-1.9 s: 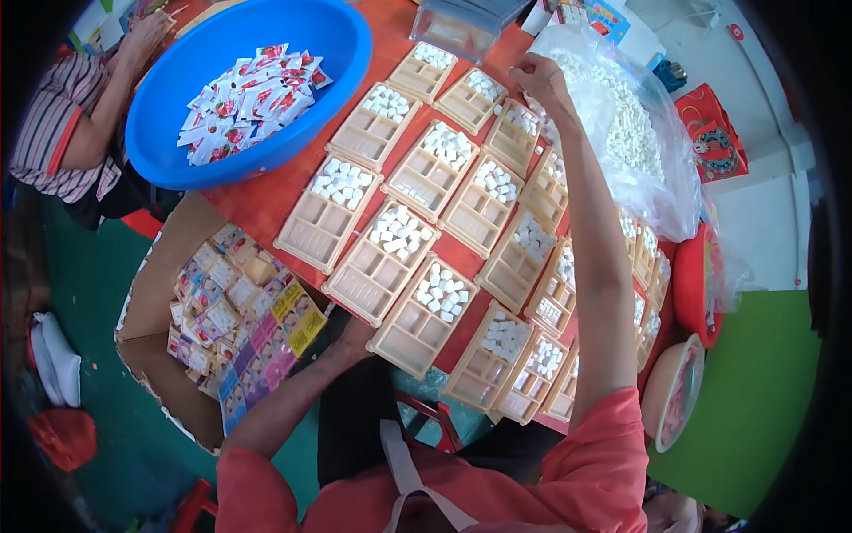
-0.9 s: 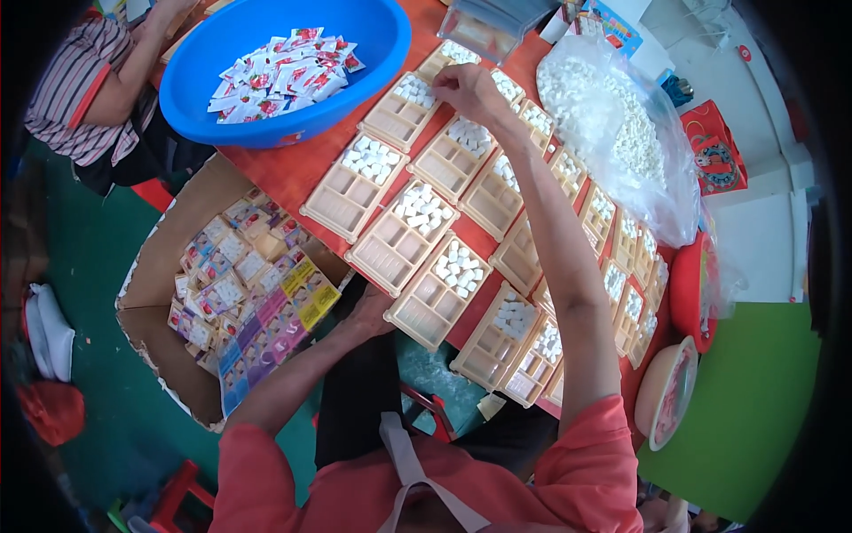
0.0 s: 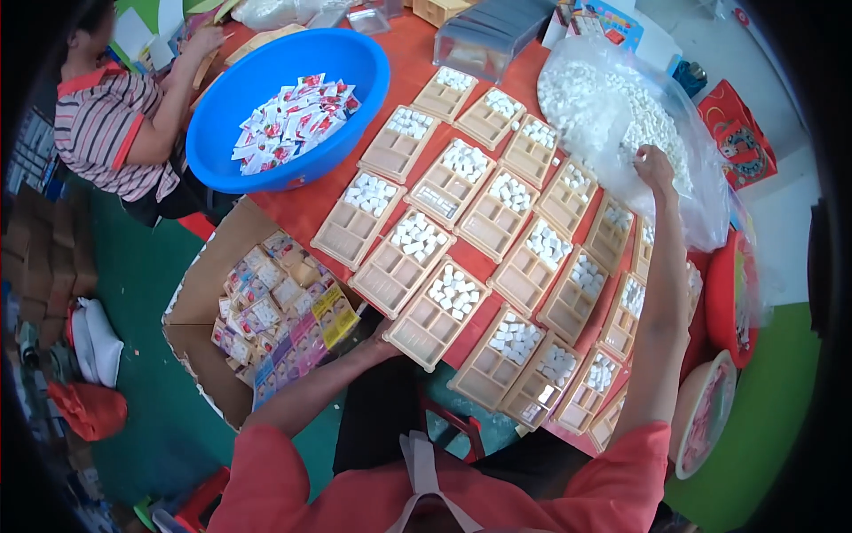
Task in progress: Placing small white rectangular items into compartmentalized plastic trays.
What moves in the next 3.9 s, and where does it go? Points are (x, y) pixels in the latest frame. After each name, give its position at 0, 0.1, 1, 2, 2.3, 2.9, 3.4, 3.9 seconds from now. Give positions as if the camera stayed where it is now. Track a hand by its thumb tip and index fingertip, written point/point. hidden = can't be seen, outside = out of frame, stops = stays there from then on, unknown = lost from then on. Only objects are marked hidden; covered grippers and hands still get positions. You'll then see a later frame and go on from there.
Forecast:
small white marshmallow pieces: (640, 159) (637, 150) (476, 75) hidden hidden hidden hidden hidden
left hand: (433, 334)/(444, 308) (429, 332)/(440, 305) (434, 322)/(442, 300) (436, 327)/(441, 301) (431, 328)/(439, 304) (424, 331)/(436, 309) (417, 338)/(427, 312) (423, 334)/(427, 302)
right hand: (637, 158)/(639, 154) (634, 152)/(635, 148) (479, 78)/(475, 74) (446, 114)/(448, 109) (448, 115)/(452, 110) (586, 156)/(585, 155) (612, 145)/(615, 132) (630, 116)/(627, 115)

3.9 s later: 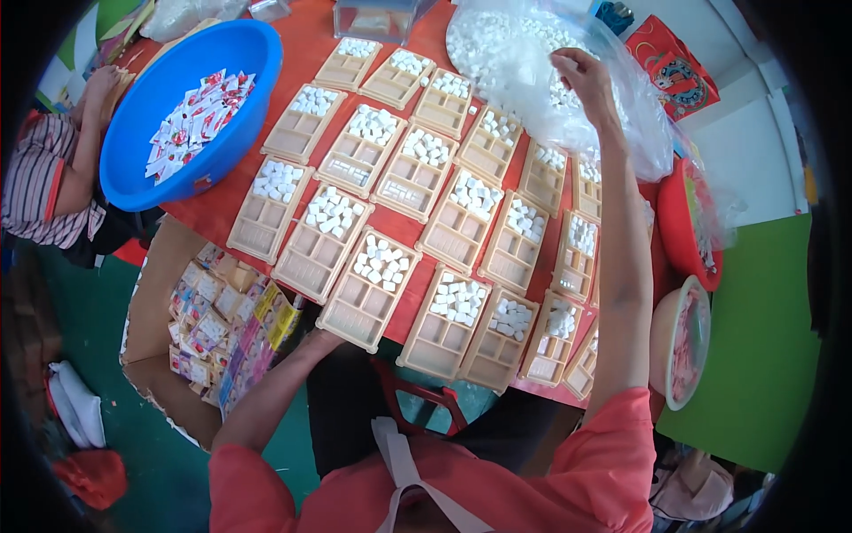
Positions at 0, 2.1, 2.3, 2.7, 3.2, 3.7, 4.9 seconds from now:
small white marshmallow pieces: hidden hidden hidden (570, 96) (573, 90) (496, 112) hidden
left hand: (371, 319)/(367, 285) (351, 293)/(370, 280) (356, 300)/(372, 283) (375, 316)/(378, 290) (372, 322)/(376, 296) unknown
right hand: (549, 60)/(546, 59) (432, 131)/(429, 126) (451, 102)/(451, 95) (562, 96)/(563, 91) (557, 90)/(557, 87) (502, 107)/(498, 109) (455, 89)/(456, 88)

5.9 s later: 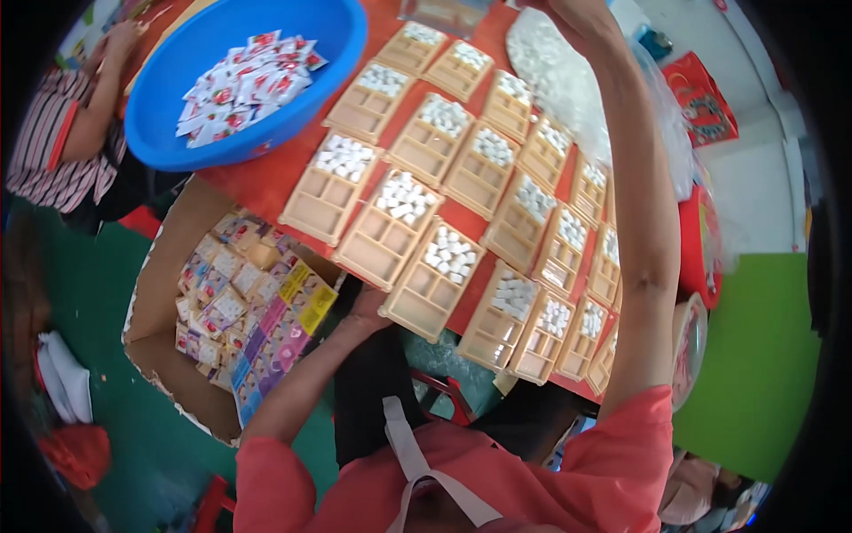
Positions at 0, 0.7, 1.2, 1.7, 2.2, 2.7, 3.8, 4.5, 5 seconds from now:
small white marshmallow pieces: hidden (593, 106) (610, 106) (569, 140) (612, 149) (589, 155) hidden hidden hidden
small white marshmallow pieces: hidden hidden hidden hidden hidden hidden (617, 97) (625, 122) (585, 136)
left hand: (412, 303)/(413, 278) (389, 306)/(389, 276) (394, 303)/(395, 275) (380, 290)/(395, 274) (367, 289)/(383, 273) (368, 288)/(381, 275) (399, 310)/(407, 284) (402, 305)/(409, 275) (382, 285)/(398, 271)
right hand: outside (586, 109)/(587, 99) (596, 105)/(597, 101) (579, 133)/(575, 132) (611, 151)/(611, 143) (592, 162)/(592, 153) (607, 94)/(609, 91) (626, 110)/(626, 111) (580, 141)/(578, 137)

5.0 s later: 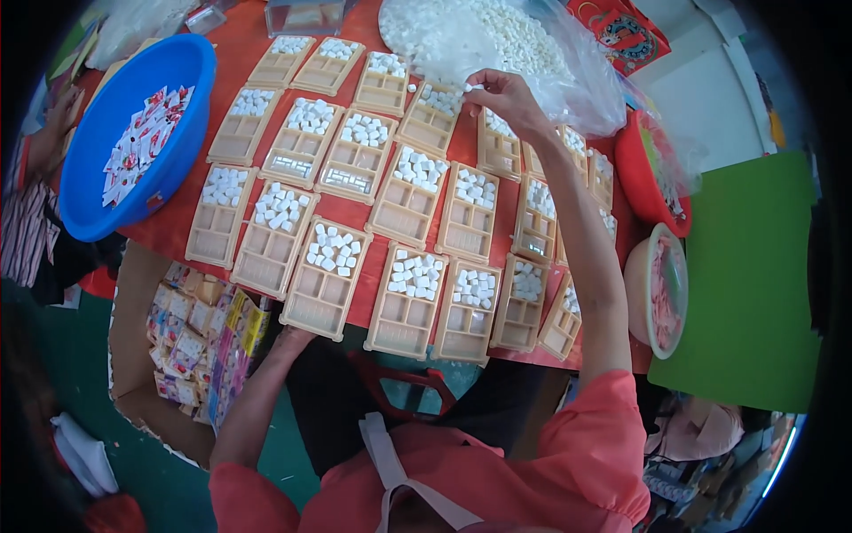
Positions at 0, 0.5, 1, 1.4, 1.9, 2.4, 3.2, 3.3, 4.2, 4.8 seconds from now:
small white marshmallow pieces: (473, 88) (510, 107) hidden hidden hidden hidden hidden hidden hidden hidden
left hand: (320, 295)/(329, 278) (317, 294)/(328, 278) (320, 302)/(327, 284) (324, 316)/(322, 289) (330, 312)/(323, 283) (338, 315)/(326, 283) (330, 306)/(337, 284) (328, 297)/(340, 278) (321, 280)/(341, 263) (315, 275)/(337, 262)
right hand: (468, 95)/(466, 92) (509, 111)/(502, 104) (515, 119)/(508, 110) (516, 47)/(514, 46) (500, 45)/(490, 41) (499, 51)/(486, 49) (400, 100)/(397, 102) (394, 112)/(391, 114) (403, 143)/(407, 137) (371, 114)/(377, 110)

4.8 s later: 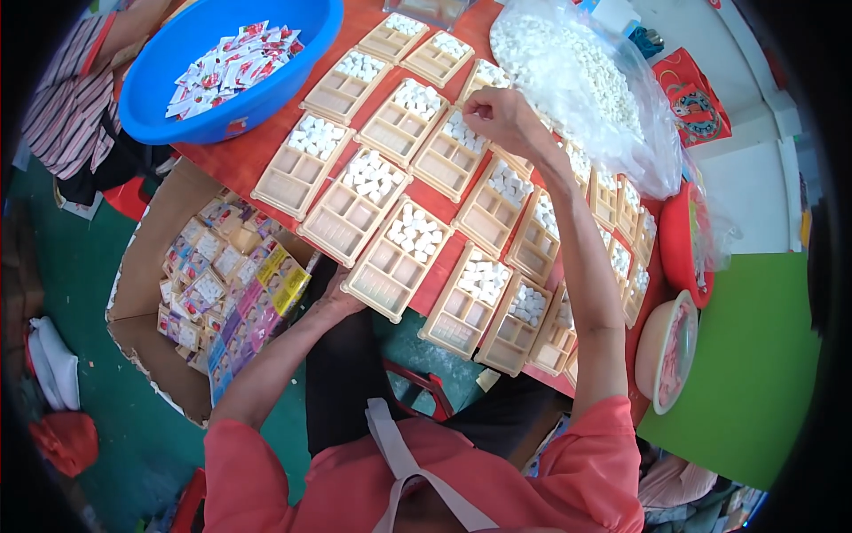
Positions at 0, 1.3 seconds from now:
left hand: (359, 253)/(384, 247) (373, 286)/(378, 266)
right hand: (470, 116)/(474, 114) (444, 103)/(446, 101)

